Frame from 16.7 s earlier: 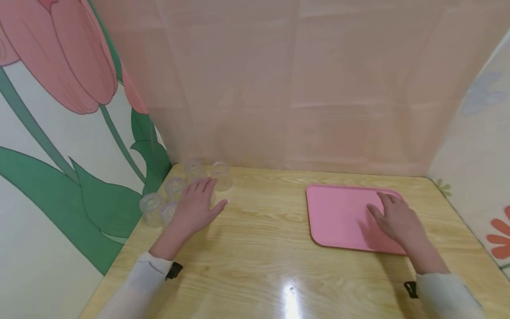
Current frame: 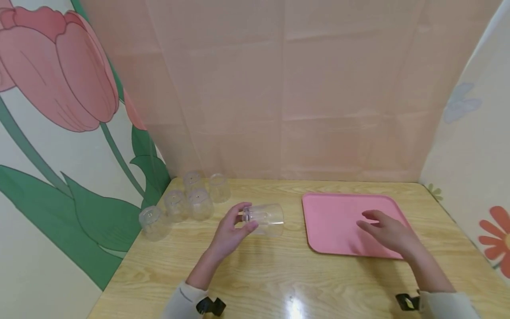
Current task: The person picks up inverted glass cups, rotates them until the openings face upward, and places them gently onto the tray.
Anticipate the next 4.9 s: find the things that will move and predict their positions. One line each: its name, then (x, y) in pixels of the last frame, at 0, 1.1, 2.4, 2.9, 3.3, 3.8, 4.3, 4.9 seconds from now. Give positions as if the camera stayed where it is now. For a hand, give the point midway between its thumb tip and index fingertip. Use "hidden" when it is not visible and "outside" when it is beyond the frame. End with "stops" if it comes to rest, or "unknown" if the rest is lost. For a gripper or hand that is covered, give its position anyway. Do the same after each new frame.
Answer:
clear glass cup: (264, 219) (272, 218) (283, 219) (286, 219) (288, 219) stops
left hand: (263, 214) (272, 213) (282, 213) (285, 213) (287, 213) (288, 213) stops
right hand: (370, 218) (340, 214) (318, 210) (315, 209) (313, 208) (312, 208) stops

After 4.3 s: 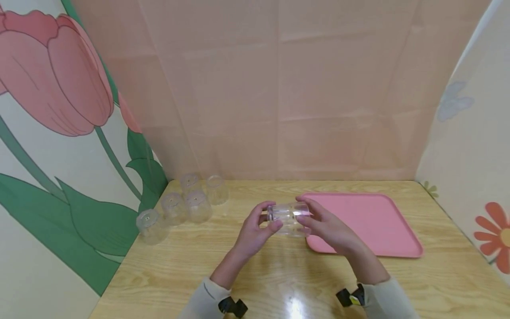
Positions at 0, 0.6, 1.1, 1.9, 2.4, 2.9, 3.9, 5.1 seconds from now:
clear glass cup: (289, 219) (289, 220) (290, 219) (292, 218) (293, 217) (294, 216) (303, 213) (311, 210)
left hand: (288, 213) (289, 214) (289, 214) (292, 215) (293, 214) (293, 214) (290, 215) (277, 215)
right hand: (308, 209) (306, 210) (307, 209) (308, 205) (308, 204) (307, 203) (314, 200) (320, 197)

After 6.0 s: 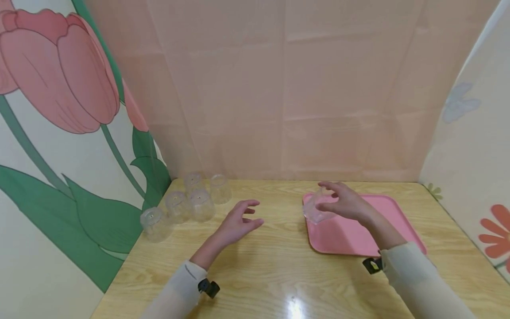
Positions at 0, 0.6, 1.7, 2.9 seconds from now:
left hand: (271, 211) (260, 210) (235, 205) unknown

